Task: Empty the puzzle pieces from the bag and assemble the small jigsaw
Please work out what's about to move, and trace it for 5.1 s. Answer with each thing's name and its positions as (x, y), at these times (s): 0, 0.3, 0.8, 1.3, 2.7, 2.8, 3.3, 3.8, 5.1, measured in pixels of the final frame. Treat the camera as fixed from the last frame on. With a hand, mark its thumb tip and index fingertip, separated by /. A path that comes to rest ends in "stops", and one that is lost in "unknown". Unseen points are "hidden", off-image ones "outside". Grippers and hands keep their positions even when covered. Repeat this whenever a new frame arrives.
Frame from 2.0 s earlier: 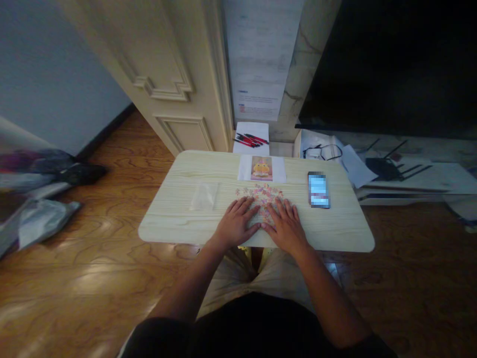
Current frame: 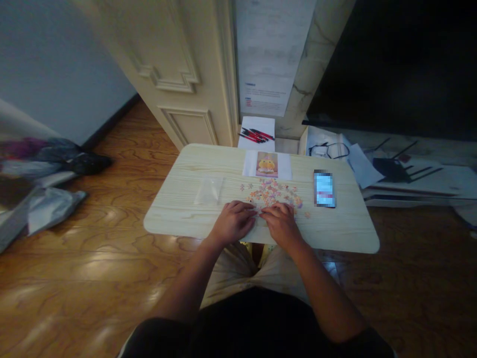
left hand: (253, 219)/(258, 215) (252, 213)/(258, 206) (251, 207)/(251, 202) (271, 219)/(273, 199) (268, 191)/(261, 173) (269, 195)/(269, 179) (264, 205)/(264, 191) (275, 221)/(278, 210) (273, 224)/(278, 210)
right hand: (267, 219)/(259, 216) (270, 212)/(269, 210) (276, 209)/(278, 206) (288, 213)/(283, 201) (276, 186)/(275, 176) (274, 190)/(271, 179) (283, 204)/(279, 191) (284, 214)/(279, 209) (297, 200)/(293, 195)

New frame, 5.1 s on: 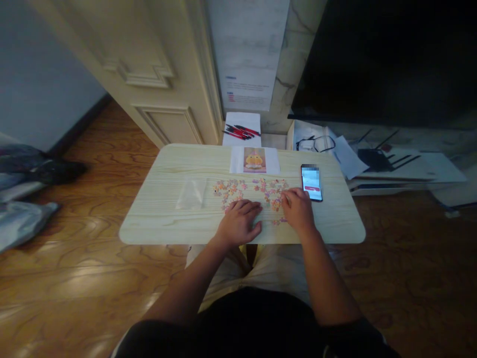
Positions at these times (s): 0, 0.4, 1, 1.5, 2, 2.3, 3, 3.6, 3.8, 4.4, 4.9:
left hand: (261, 224)/(266, 209) (262, 229)/(269, 208) (251, 214)/(254, 204) (258, 219)/(262, 207) (257, 222)/(262, 209) (251, 222)/(254, 209) (250, 223)/(254, 208) (249, 223)/(253, 208) (249, 223)/(254, 209) (253, 227)/(259, 208) (249, 231)/(256, 218)
right hand: (285, 197)/(281, 192) (283, 187)/(280, 185) (258, 201)/(254, 200) (292, 190)/(288, 187) (292, 190)/(289, 188) (263, 202)/(259, 198) (260, 202)/(257, 201) (267, 202)/(263, 201) (267, 204)/(263, 203) (286, 199)/(281, 197) (286, 199)/(282, 197)

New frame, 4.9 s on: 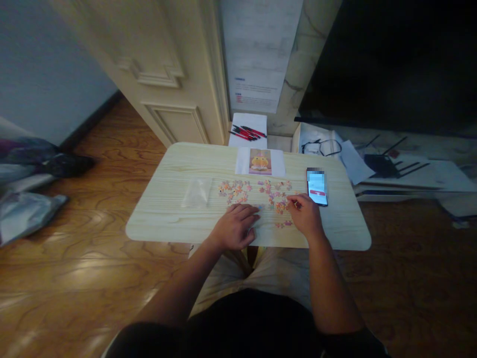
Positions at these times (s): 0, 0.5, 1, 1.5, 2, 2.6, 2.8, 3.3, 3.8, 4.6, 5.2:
left hand: (253, 232)/(261, 220) (256, 235)/(265, 217) (256, 235)/(265, 217) (255, 234)/(263, 218) (257, 233)/(263, 217) (248, 221)/(255, 209) (253, 233)/(262, 226) (247, 236)/(257, 224) (250, 241)/(258, 226) (263, 249)/(271, 233) (272, 221)/(275, 211)
right hand: (291, 202)/(287, 200) (289, 202)/(285, 200) (294, 199)/(287, 196) (261, 182)/(257, 180) (266, 185)/(262, 181) (264, 217)/(261, 217) (281, 209)/(277, 209) (299, 222)/(295, 219) (287, 223)/(284, 222) (302, 205)/(299, 203) (303, 207)/(301, 206)

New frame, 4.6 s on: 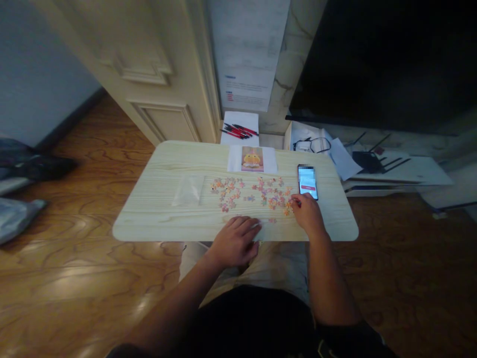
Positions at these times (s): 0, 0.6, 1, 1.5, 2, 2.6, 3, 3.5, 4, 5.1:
purple jigsaw edge pieces: hidden hidden (255, 219) (255, 219) (253, 219) (243, 220) (245, 220) (243, 219) (243, 219) (247, 215)
left hand: (256, 244)/(263, 228) (264, 216)/(267, 207) (264, 194)/(265, 194) (258, 198)/(258, 197) (248, 220)/(249, 219) (233, 230)/(240, 223) (234, 238)/(244, 223) (235, 240)/(243, 223) (236, 238)/(243, 223) (238, 232)/(246, 219)
right hand: (293, 201)/(291, 198) (294, 202)/(292, 201) (279, 228)/(278, 229) (277, 198)/(274, 195) (266, 220)/(264, 219) (249, 223)/(248, 221) (250, 221)/(247, 217) (247, 219)/(246, 217) (247, 218)/(248, 218) (254, 216)/(251, 215)

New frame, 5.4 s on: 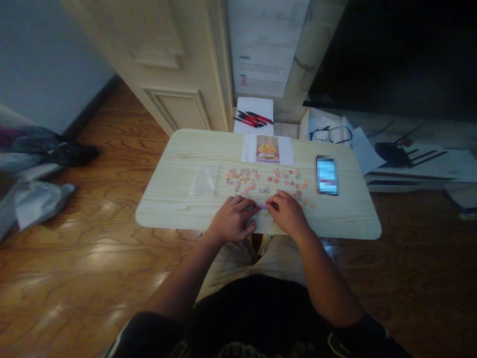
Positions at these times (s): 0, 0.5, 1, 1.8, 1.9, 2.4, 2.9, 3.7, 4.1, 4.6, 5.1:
left hand: (254, 223)/(262, 210) (259, 227)/(269, 209) (258, 229)/(267, 212) (239, 207)/(244, 200) (240, 208)/(246, 200) (245, 217)/(255, 211) (253, 229)/(263, 217) (255, 230)/(265, 217) stops
right hand: (268, 205)/(266, 206) (278, 224)/(277, 219) (276, 208)/(274, 207) (293, 206)/(289, 205) (297, 209)/(292, 207) (292, 212)/(287, 210) (287, 211)/(282, 209) (299, 220)/(297, 220) (293, 224)/(292, 224) (281, 209)/(278, 211) (280, 208)/(276, 208)

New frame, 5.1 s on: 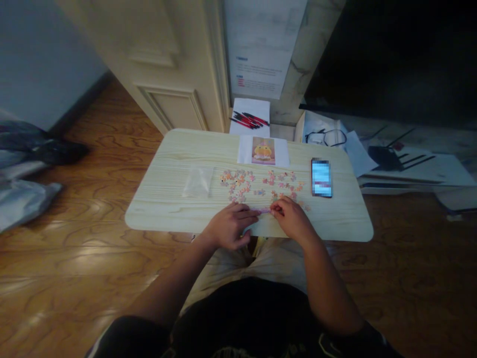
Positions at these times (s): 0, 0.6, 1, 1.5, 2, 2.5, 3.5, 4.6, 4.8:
left hand: (249, 233)/(261, 221) (249, 235)/(262, 222) (262, 216)/(265, 194) (254, 219)/(260, 201) (256, 222)/(261, 205) (253, 221)/(257, 210) (255, 221)/(262, 203) stops
right hand: (275, 211)/(271, 211) (277, 207)/(274, 207) (274, 201)/(268, 198) stops

